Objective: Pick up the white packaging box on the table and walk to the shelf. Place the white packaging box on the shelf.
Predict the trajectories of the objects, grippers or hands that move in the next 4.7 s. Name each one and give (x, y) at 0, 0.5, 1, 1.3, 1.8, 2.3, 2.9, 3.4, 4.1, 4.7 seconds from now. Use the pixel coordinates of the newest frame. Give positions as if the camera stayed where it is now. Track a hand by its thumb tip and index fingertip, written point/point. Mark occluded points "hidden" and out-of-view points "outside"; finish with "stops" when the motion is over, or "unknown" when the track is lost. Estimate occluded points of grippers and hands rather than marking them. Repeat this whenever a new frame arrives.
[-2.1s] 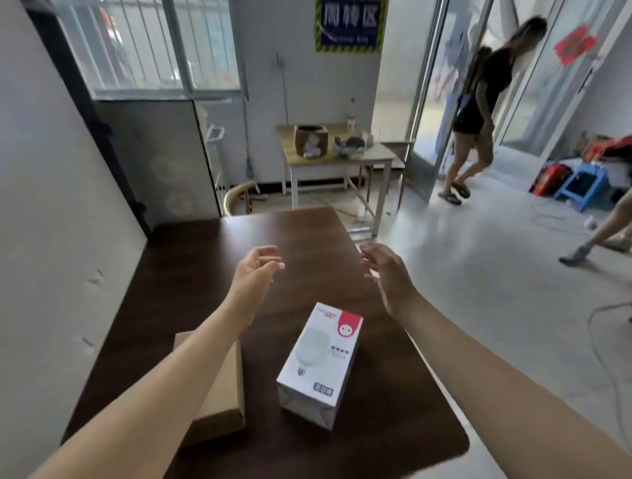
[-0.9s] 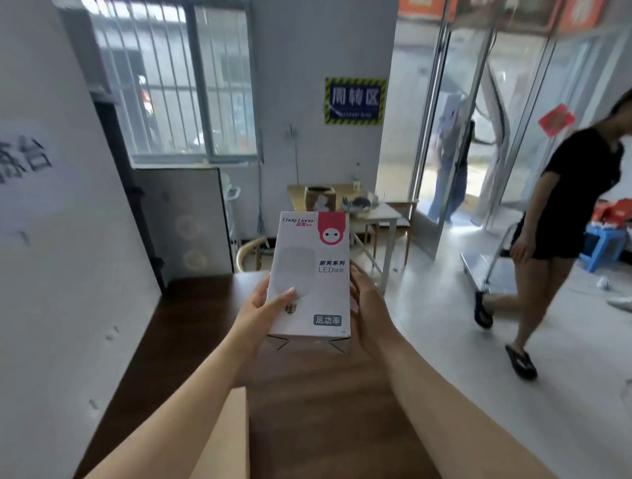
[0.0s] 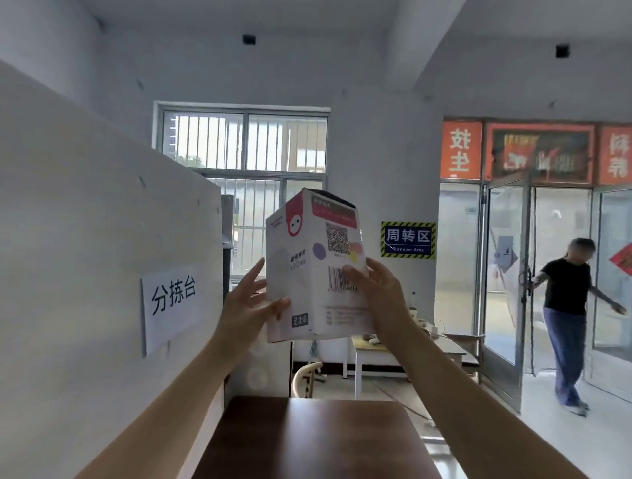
white LED bulb box: (316, 267) (339, 268) (335, 311) (338, 300) (349, 292) (342, 298) (207, 299) (2, 313) hidden hidden
left hand: (294, 300)/(279, 260) (316, 282)/(315, 257) (304, 305)/(296, 273) (294, 303)/(299, 284) (315, 301)/(326, 292) (308, 305)/(314, 287) (176, 309)/(187, 283) outside unknown
right hand: (343, 270)/(345, 262) (379, 263)/(363, 253) (369, 288)/(379, 276) (370, 289)/(384, 281) (388, 278)/(379, 265) (383, 282)/(368, 274) (263, 281)/(245, 281) (90, 277)/(58, 284) unknown

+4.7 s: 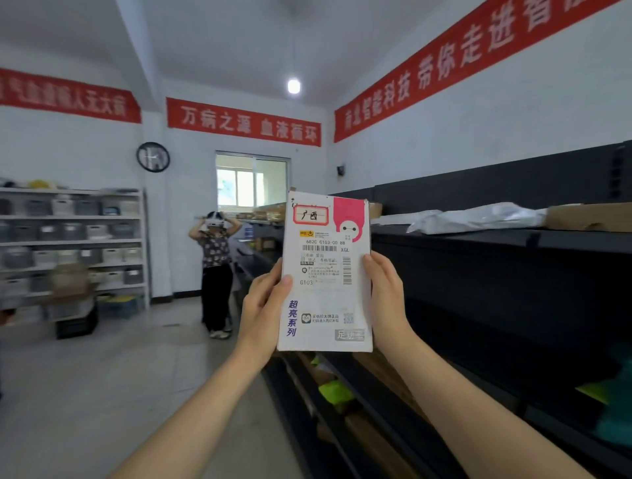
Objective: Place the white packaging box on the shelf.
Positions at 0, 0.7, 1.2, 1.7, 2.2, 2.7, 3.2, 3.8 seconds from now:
white LED bulb box: (326, 273) (290, 281) (244, 284) (243, 267) (259, 255) (230, 248) (224, 247) (238, 243)
left hand: (292, 279)/(295, 265) (255, 291)/(261, 278) (208, 292)/(219, 279) (214, 273)/(222, 264) (236, 260)/(244, 253) (205, 253)/(214, 245) (203, 252)/(209, 245) (221, 247)/(224, 243)
right hand: (363, 260)/(355, 254) (319, 264)/(312, 263) (273, 268)/(267, 267) (270, 253)/(266, 253) (281, 243)/(278, 242) (251, 238)/(247, 239) (244, 239)/(240, 238) (254, 236)/(252, 236)

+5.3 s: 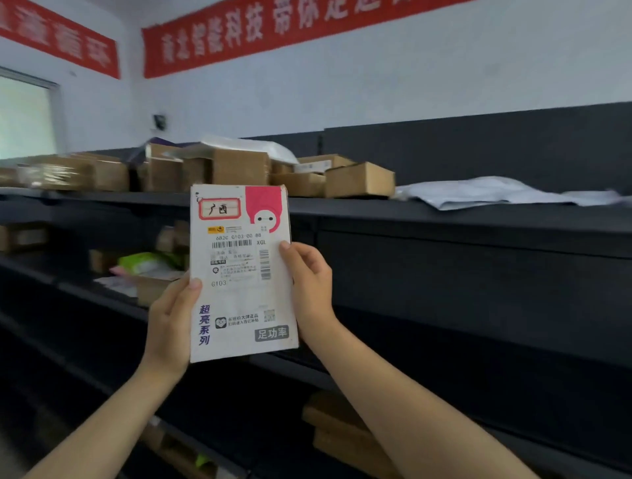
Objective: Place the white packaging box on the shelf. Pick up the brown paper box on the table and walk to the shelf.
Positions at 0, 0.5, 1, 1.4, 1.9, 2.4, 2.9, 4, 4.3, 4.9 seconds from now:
white LED bulb box: (242, 272) (356, 300) (516, 347) (525, 347) (459, 320) (458, 329) (467, 349) (467, 349) (467, 349) hidden
left hand: (205, 277)/(219, 272) (311, 300)/(328, 279) (467, 347)/(466, 323) (469, 319)/(494, 327) (425, 286)/(437, 298) (429, 300)/(436, 311) (416, 295)/(419, 295) (425, 291)/(429, 275) outside unknown
right hand: (285, 248)/(283, 252) (413, 280)/(406, 283) (585, 333)/(565, 333) (574, 341)/(551, 342) (505, 321)/(507, 314) (485, 307)/(480, 314) (497, 310)/(503, 320) outside unknown

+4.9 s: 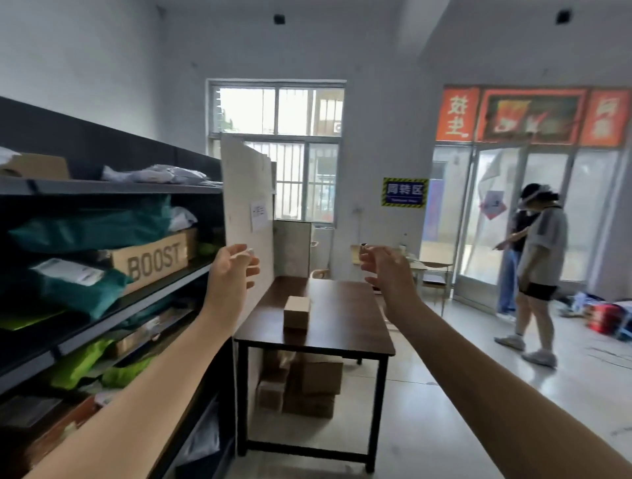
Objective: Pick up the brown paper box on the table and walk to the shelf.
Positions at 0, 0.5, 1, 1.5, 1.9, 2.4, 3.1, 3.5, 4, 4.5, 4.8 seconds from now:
left hand: (247, 250)/(250, 246) (231, 261)/(233, 254) (250, 234)/(253, 228) (238, 225)/(241, 221) (229, 222)/(233, 220) (257, 221)/(260, 216) (248, 214)/(251, 210) (248, 208)/(253, 208) (271, 209)/(275, 211) (270, 206)/(271, 204) (271, 207)/(273, 205)
right hand: (368, 249)/(359, 251) (335, 253)/(324, 254) (319, 226)/(313, 224) (292, 235)/(286, 233) (282, 228)/(276, 226) (313, 219)/(305, 218) (298, 213)/(292, 210) (291, 212)/(287, 209) (303, 211)/(299, 211) stops

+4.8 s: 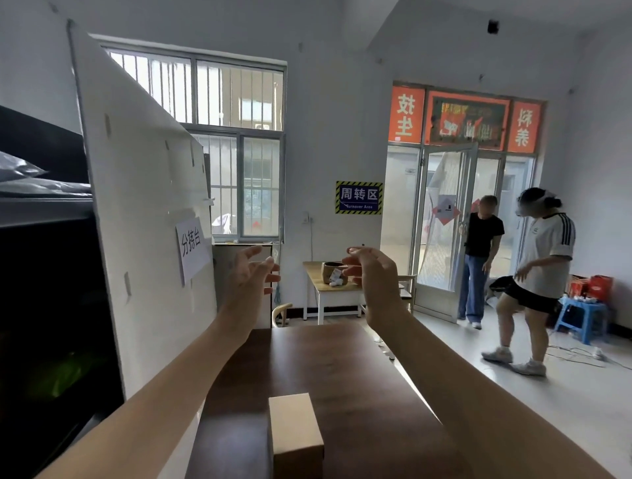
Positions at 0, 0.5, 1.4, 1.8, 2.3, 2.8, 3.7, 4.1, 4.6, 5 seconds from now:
brown cardboard box: (295, 434) (295, 434) (295, 434) (295, 434) (297, 405) (299, 266) (299, 247) (304, 246) (307, 244) (302, 242)
left hand: (269, 255)/(267, 247) (295, 246)/(290, 239) (271, 337)/(278, 336) (270, 422)/(263, 418) (276, 399)/(275, 400) (279, 265)/(282, 260) (274, 251)/(272, 240) (287, 245)/(286, 241) (293, 246)/(292, 241) (273, 246)/(274, 236)
right hand: (355, 252)/(345, 252) (365, 243)/(358, 243) (323, 321)/(319, 320) (325, 403)/(319, 408) (322, 394)/(306, 403) (320, 265)/(307, 269) (321, 242)/(318, 243) (324, 239)/(311, 240) (327, 237)/(310, 243) (327, 248)/(326, 241)

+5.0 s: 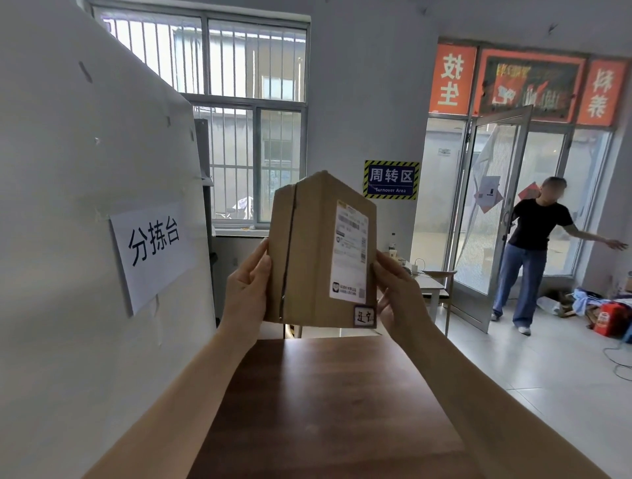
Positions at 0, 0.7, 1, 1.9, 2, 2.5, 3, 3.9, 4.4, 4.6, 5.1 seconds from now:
brown cardboard box: (322, 252) (335, 248) (334, 251) hidden hidden hidden hidden hidden hidden hidden hidden
left hand: (269, 258)/(274, 238) (290, 248)/(302, 243) (288, 251)/(294, 230) unknown
right hand: (368, 264)/(367, 250) (382, 238)/(369, 226) (383, 243)/(364, 232) unknown

